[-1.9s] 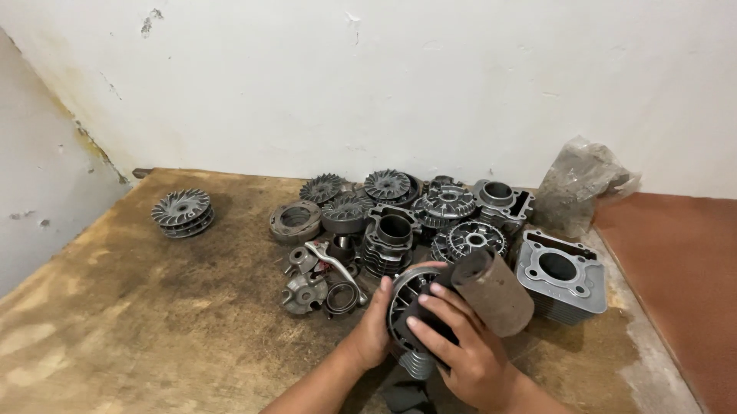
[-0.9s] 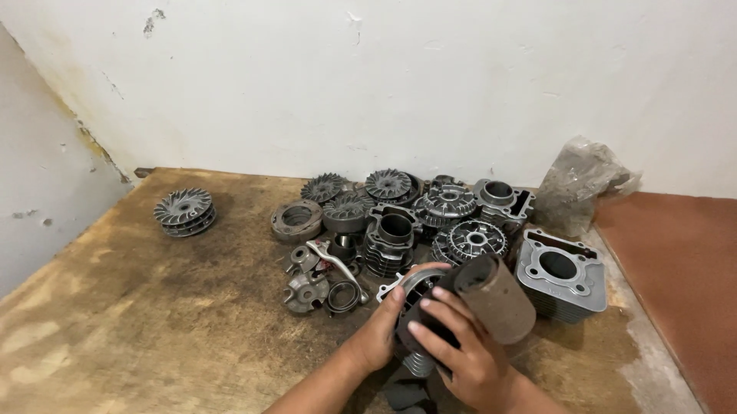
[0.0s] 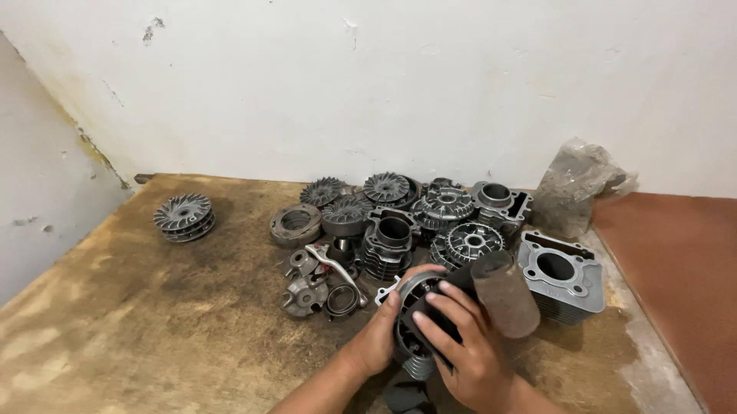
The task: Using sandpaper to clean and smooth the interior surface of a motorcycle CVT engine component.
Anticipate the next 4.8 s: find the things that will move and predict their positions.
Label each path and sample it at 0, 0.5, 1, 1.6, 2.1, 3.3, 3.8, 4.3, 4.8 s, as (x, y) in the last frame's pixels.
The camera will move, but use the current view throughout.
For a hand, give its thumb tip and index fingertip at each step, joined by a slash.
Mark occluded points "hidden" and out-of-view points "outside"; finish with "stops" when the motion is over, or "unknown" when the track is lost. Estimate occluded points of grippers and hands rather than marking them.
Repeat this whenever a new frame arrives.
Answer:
round ribbed metal CVT variator pulley: (419, 313) (417, 306) (411, 301) (405, 295) (403, 291) (398, 291) (400, 290) stops
curled roll of sandpaper: (487, 299) (471, 305) (470, 311) (477, 292) (463, 304) (472, 298) (476, 296) (471, 299) (455, 312)
left hand: (393, 288)/(442, 273) (392, 285)/(440, 270) (382, 283)/(425, 259) (367, 262)/(417, 253) (361, 262)/(412, 251) (363, 261)/(412, 251) (364, 261)/(413, 251) (367, 262)/(414, 252) (371, 263)/(416, 251)
right hand: (428, 345)/(415, 316) (421, 353)/(405, 333) (429, 347)/(410, 332) (438, 336)/(419, 316) (436, 346)/(410, 335) (441, 339)/(416, 324) (438, 338)/(418, 319) (438, 341)/(413, 327) (424, 365)/(402, 352)

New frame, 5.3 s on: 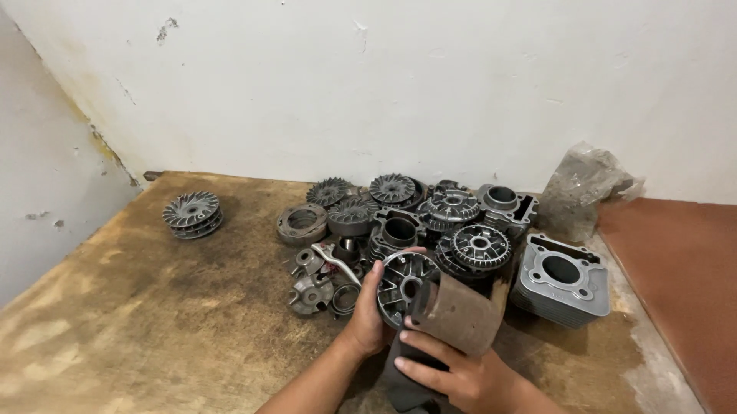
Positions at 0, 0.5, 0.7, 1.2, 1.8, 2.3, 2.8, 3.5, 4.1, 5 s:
curled roll of sandpaper: (448, 321) (452, 315) (452, 316) (453, 317) (459, 308) (458, 313) (451, 315) (449, 319) (480, 296) (450, 309)
left hand: (377, 262)/(423, 252) (386, 269)/(426, 253) (387, 270)/(427, 253) (385, 271)/(426, 254) (389, 273)/(425, 254) (391, 273)/(428, 254) (387, 271)/(426, 254) (382, 267)/(429, 255) (379, 266)/(431, 254) (375, 273)/(432, 258)
right hand: (420, 376)/(400, 364) (427, 367)/(404, 354) (432, 369)/(404, 359) (432, 370)/(406, 355) (427, 357)/(408, 342) (425, 366)/(408, 352) (429, 373)/(406, 354) (423, 379)/(401, 364) (440, 343)/(420, 320) (416, 361)/(397, 348)

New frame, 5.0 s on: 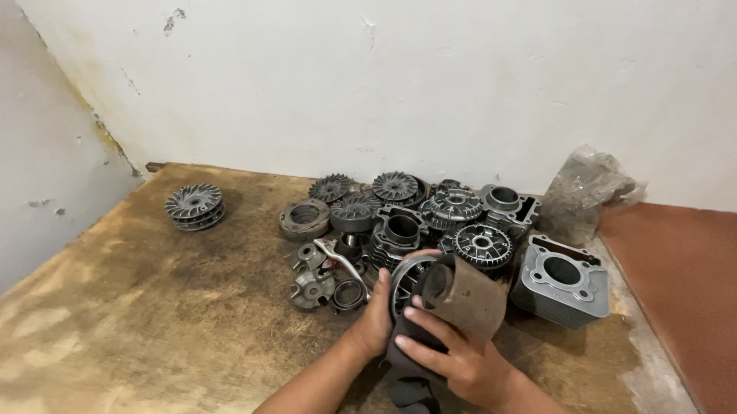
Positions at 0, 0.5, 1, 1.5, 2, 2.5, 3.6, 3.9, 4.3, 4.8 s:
round ribbed metal CVT variator pulley: (411, 286) (411, 285) (412, 280) (413, 285) (418, 298) (422, 303) (422, 304) (424, 302) (427, 304) (422, 299)
curled roll of sandpaper: (454, 306) (453, 309) (447, 316) (463, 305) (479, 291) (486, 280) (488, 284) (490, 281) (495, 277) (492, 282)
left hand: (380, 268)/(436, 255) (392, 274)/(443, 260) (390, 279)/(443, 260) (392, 285)/(447, 263) (398, 284)/(447, 262) (400, 284)/(446, 261) (413, 290)/(449, 264) (412, 283)/(449, 264) (411, 280)/(451, 264) (410, 286)/(451, 265)
right hand: (419, 357)/(400, 344) (415, 362)/(399, 350) (414, 364)/(391, 356) (428, 350)/(404, 339) (435, 340)/(419, 321) (443, 325)/(428, 305) (443, 326)/(426, 307) (446, 325)/(430, 302) (446, 314)/(435, 293) (443, 322)/(429, 302)

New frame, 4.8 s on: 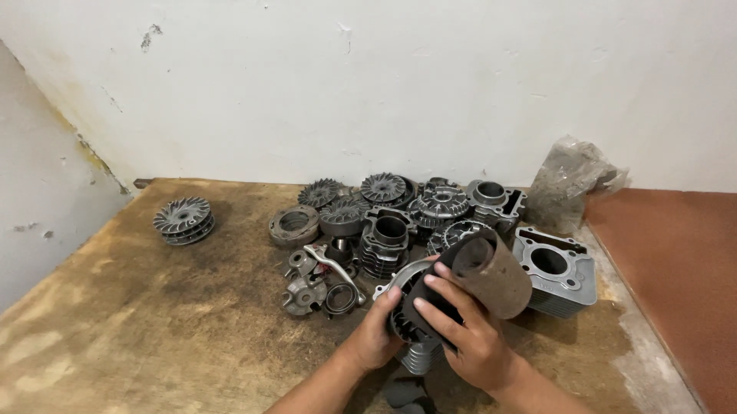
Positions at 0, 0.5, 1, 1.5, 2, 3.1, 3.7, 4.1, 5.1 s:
round ribbed metal CVT variator pulley: (410, 300) (410, 300) (412, 295) (406, 294) (393, 284) (388, 278) stops
curled roll of sandpaper: (478, 279) (483, 277) (486, 273) (484, 275) (469, 281) (465, 281) (450, 306) (443, 312) (445, 304)
left hand: (397, 289)/(437, 265) (393, 284)/(437, 262) (382, 276)/(430, 254) (371, 273)/(421, 252) (344, 262)/(408, 242) (341, 254)/(403, 236) (355, 257)/(398, 229) (355, 261)/(392, 231) (352, 260)/(388, 230)
right hand: (433, 323)/(416, 303) (433, 319)/(418, 298) (440, 317)/(425, 293) (439, 316)/(424, 296) (429, 325)/(414, 309) (424, 329)/(413, 314) (419, 354)/(400, 346) (419, 353)/(396, 349) (421, 351)/(394, 343)

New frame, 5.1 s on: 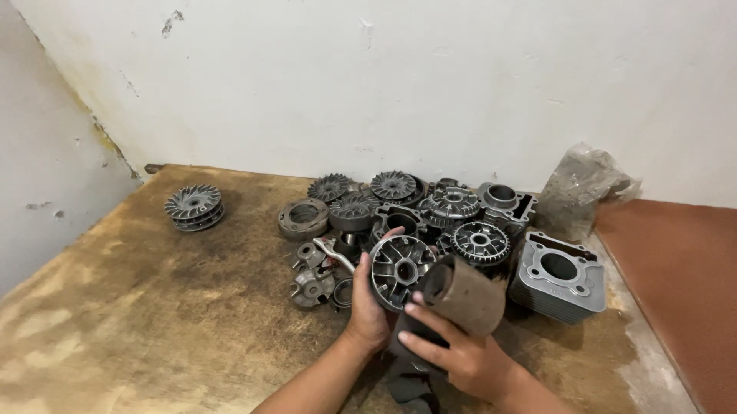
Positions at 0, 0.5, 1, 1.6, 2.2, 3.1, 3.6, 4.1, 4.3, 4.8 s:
round ribbed metal CVT variator pulley: (404, 274) (408, 277) (408, 278) (405, 280) (409, 280) (414, 279) (418, 278) (420, 282) (421, 292) (423, 299)
curled roll of sandpaper: (455, 302) (453, 300) (449, 301) (435, 312) (450, 305) (456, 305) (455, 308) (465, 309) (481, 291) (490, 279)
left hand: (365, 254)/(402, 226) (376, 259)/(409, 233) (383, 266)/(410, 236) (380, 263)/(413, 238) (385, 270)/(419, 242) (395, 279)/(434, 250) (404, 289)/(439, 254) (407, 295)/(448, 262) stops
right hand: (429, 347)/(403, 338) (423, 346)/(402, 333) (421, 351)/(400, 339) (411, 371)/(391, 356) (419, 357)/(400, 344) (421, 357)/(405, 344) (418, 363)/(402, 354) (425, 357)/(409, 346) (436, 339)/(422, 319) (442, 323)/(430, 304)

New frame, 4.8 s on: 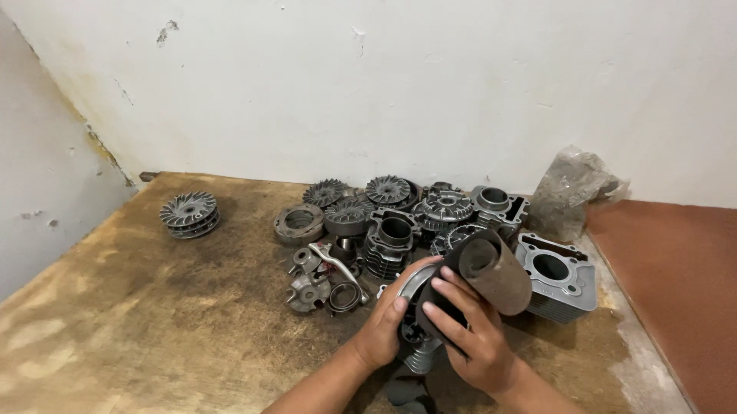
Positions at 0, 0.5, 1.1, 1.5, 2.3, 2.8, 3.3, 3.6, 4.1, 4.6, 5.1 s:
round ribbed metal CVT variator pulley: (417, 301) (415, 300) (415, 295) (412, 294) (403, 285) (395, 279) stops
curled roll of sandpaper: (483, 279) (479, 282) (485, 275) (485, 273) (473, 275) (470, 281) (468, 291) (465, 293) (460, 299) stops
left hand: (404, 300)/(437, 262) (401, 301)/(435, 257) (388, 275)/(431, 254) (387, 277)/(427, 253) (370, 262)/(415, 248) (359, 253)/(412, 245) (357, 253)/(406, 251) (357, 254)/(404, 249) (360, 255)/(401, 247) stops
right hand: (436, 325)/(423, 306) (436, 329)/(421, 310) (438, 314)/(426, 293) (435, 315)/(427, 289) (438, 321)/(422, 300) (443, 328)/(421, 310) (442, 338)/(419, 325) (437, 344)/(414, 329) (425, 346)/(410, 332) (426, 343)/(410, 326) (436, 342)/(406, 330)

